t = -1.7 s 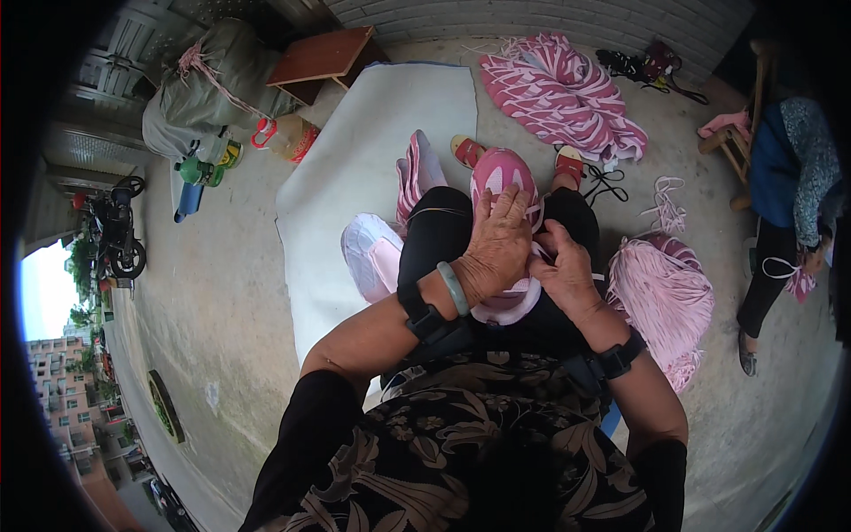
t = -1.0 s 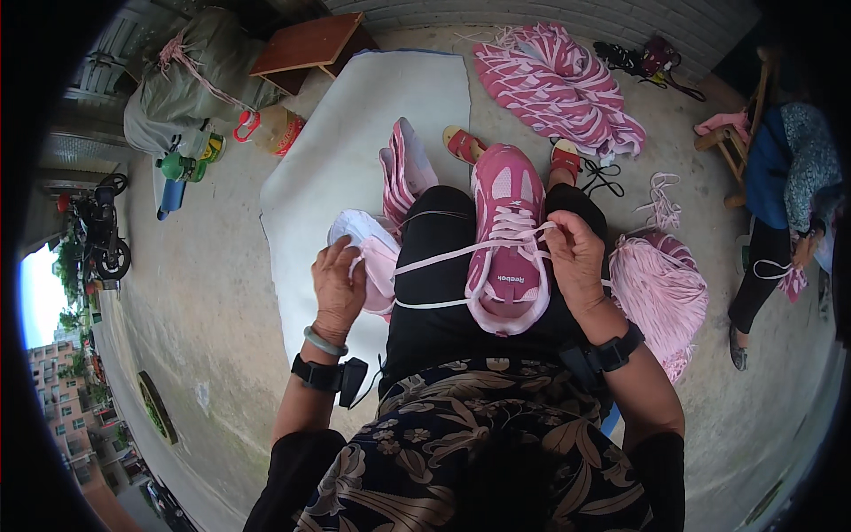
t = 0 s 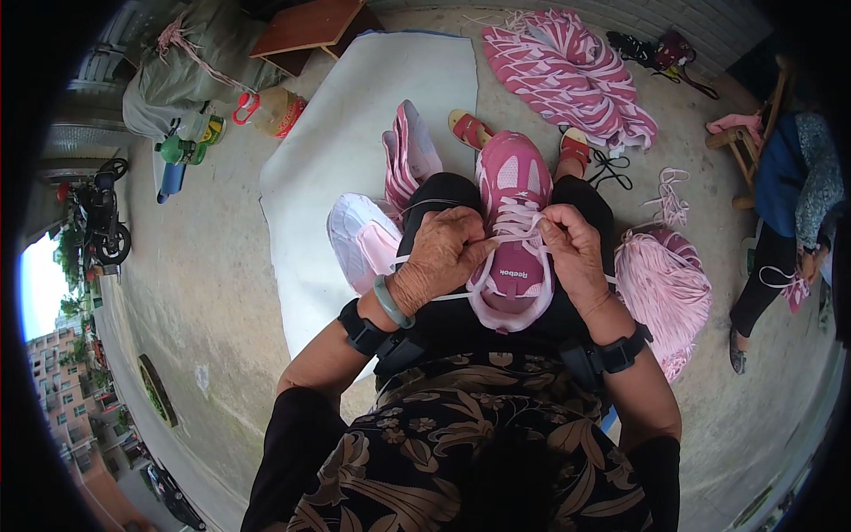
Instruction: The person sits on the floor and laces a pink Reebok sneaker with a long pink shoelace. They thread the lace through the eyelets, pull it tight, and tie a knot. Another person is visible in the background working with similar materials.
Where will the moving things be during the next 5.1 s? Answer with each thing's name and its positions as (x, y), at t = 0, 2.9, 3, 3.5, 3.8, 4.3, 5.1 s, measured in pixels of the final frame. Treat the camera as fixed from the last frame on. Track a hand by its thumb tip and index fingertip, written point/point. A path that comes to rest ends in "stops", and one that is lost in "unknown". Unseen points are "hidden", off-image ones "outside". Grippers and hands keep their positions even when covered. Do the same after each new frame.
left hand: (490, 251)/(477, 245) (487, 256)/(505, 235) (487, 256)/(506, 235) (488, 253)/(506, 240) (484, 255)/(501, 240) (490, 251)/(505, 233) (499, 244)/(510, 230)
right hand: (539, 224)/(539, 215) (539, 271)/(537, 265) (540, 270)/(539, 265) (539, 252)/(540, 249) (524, 249)/(532, 248) (538, 251)/(542, 241) (539, 242)/(539, 238)

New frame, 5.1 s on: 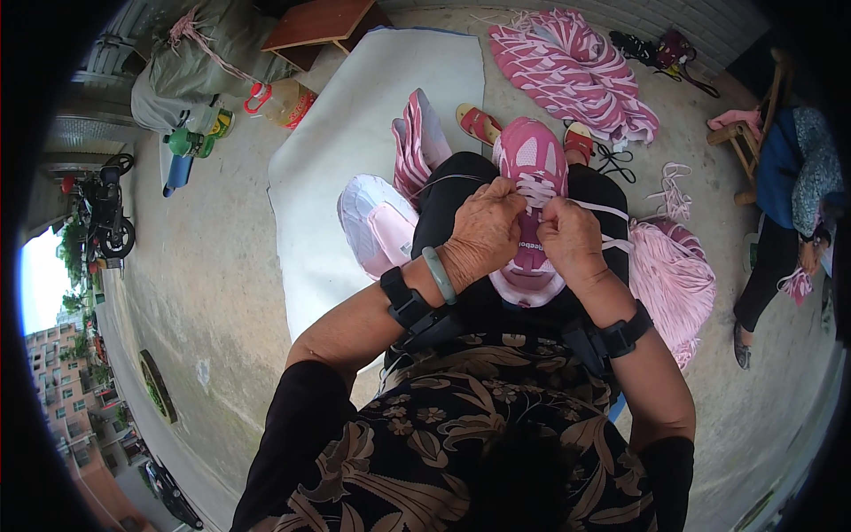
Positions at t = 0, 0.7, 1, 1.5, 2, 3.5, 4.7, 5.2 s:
left hand: (511, 219)/(522, 205) (526, 213)/(526, 202) (371, 165)/(366, 163) (483, 222)/(493, 198) (314, 205)/(315, 199) (508, 176)/(509, 196) (519, 209)/(520, 202) (535, 238)/(507, 212)
right hand: (549, 220)/(549, 216) (537, 227)/(539, 220) (616, 213)/(615, 197) (611, 195)/(606, 189) (599, 252)/(605, 236) (577, 219)/(575, 212) (568, 250)/(591, 236) (572, 246)/(589, 237)

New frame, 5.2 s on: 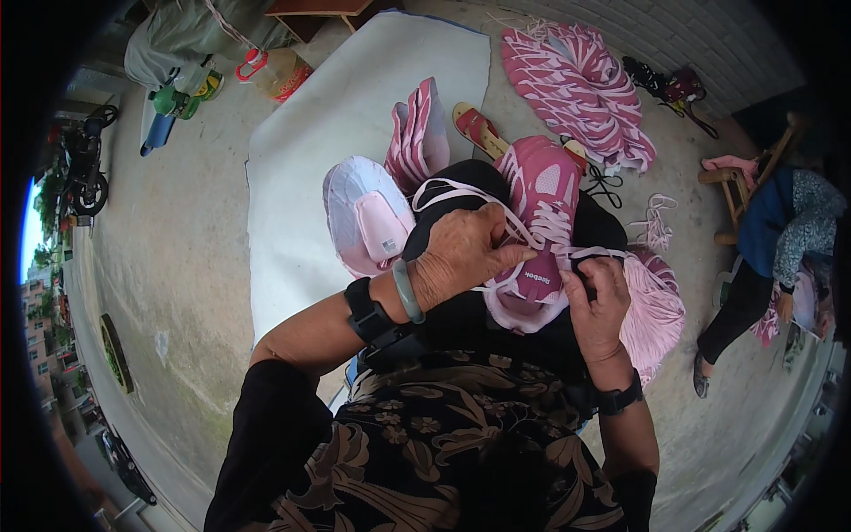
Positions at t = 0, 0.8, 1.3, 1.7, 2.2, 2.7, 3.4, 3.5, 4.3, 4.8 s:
long pink shoelace: (548, 230) (547, 213) (542, 230) (536, 228) (535, 229) (551, 240) (539, 236) (539, 235) (515, 225) (524, 231)
left hand: (528, 264)/(503, 233) (513, 258)/(520, 232) (503, 243)/(500, 224) (489, 215)/(498, 205) (498, 180)/(490, 226) (545, 243)/(544, 232) (527, 255)/(532, 241) (530, 259)/(535, 245) (319, 238)/(320, 228) (418, 255)/(432, 221)
right hand: (561, 276)/(581, 270) (536, 253)/(534, 246) (627, 363)/(630, 367) (591, 305)/(598, 279) (589, 318)/(589, 307) (578, 323)/(600, 289) (551, 274)/(557, 243) (553, 272)/(553, 243) (551, 288)/(577, 252) (547, 285)/(565, 263)

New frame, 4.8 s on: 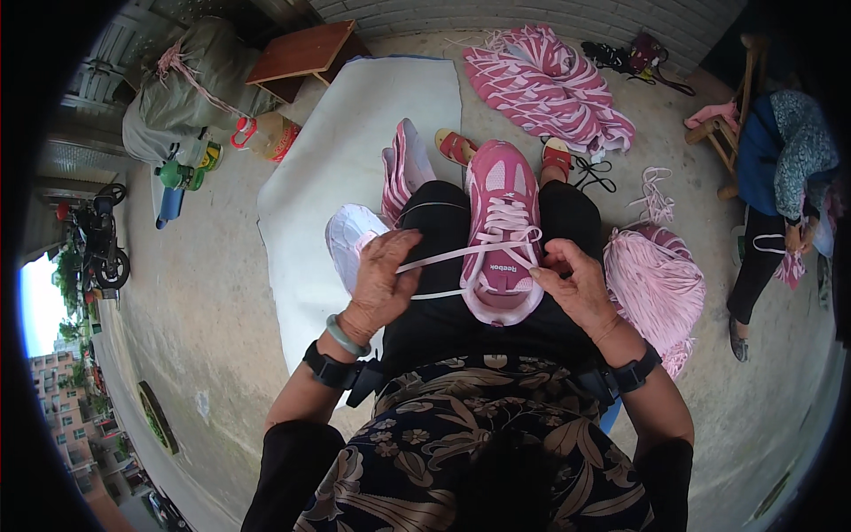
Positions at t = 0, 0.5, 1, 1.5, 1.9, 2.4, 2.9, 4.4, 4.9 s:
long pink shoelace: (505, 230) (507, 234) (513, 237) (510, 230) (506, 232) (507, 231) (515, 229) (532, 222) (527, 223)
left hand: (410, 272)/(415, 239) (437, 290)/(455, 277) (301, 277)/(303, 273) (397, 246)/(399, 262) (463, 219)/(468, 235) (449, 230)/(453, 245) (474, 226)/(472, 228) (500, 230)/(488, 220) (501, 229)/(494, 228)
right hand: (535, 275)/(548, 250) (616, 307)/(617, 287) (733, 316)/(729, 306) (595, 261)/(587, 274) (553, 241)/(549, 237) (544, 248)/(548, 245) (544, 261)/(549, 248) (559, 265)/(567, 257) (531, 262)/(531, 253)

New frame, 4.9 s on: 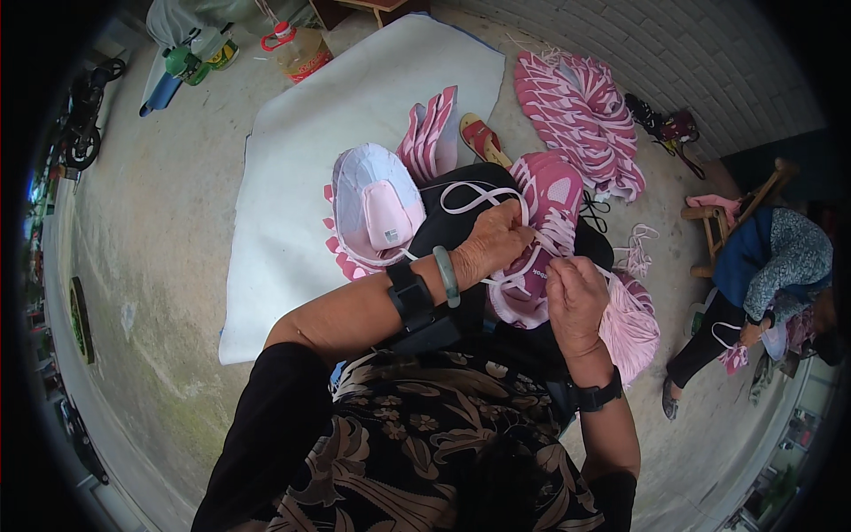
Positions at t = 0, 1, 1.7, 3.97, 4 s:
left hand: (531, 232)/(523, 229) (498, 187)/(503, 195) (512, 250)/(525, 245) (502, 236)/(519, 225) (504, 239)/(521, 229)
right hand: (551, 272)/(555, 264) (609, 343)/(611, 343) (584, 315)/(593, 299) (595, 346)/(596, 366) (595, 351)/(596, 371)

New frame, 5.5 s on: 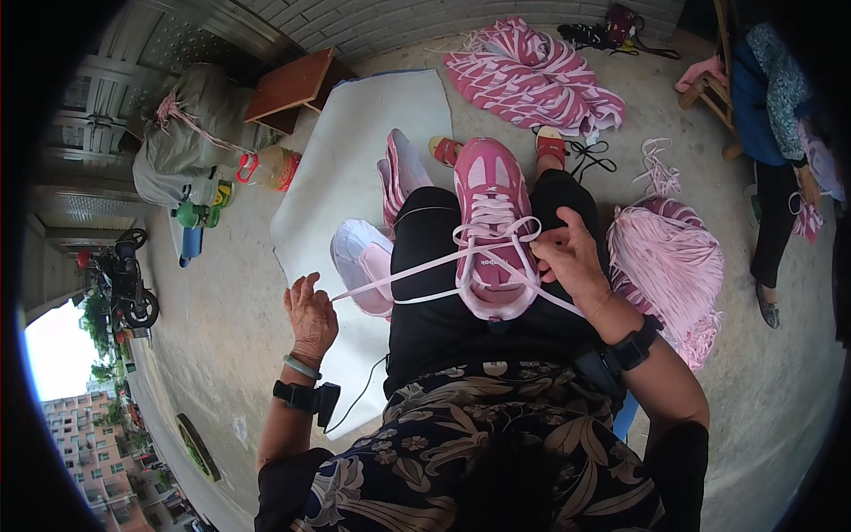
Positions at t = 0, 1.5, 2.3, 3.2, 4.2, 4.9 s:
left hand: (331, 303)/(329, 303) (372, 290)/(381, 276) (370, 269)/(367, 282) (435, 250)/(442, 261) (440, 256)/(443, 255) (446, 258)/(448, 263)
right hand: (534, 244)/(556, 211) (547, 334)/(545, 315) (628, 232)/(628, 248) (537, 240)/(534, 235) (537, 242)/(539, 241) (519, 241)/(528, 235)

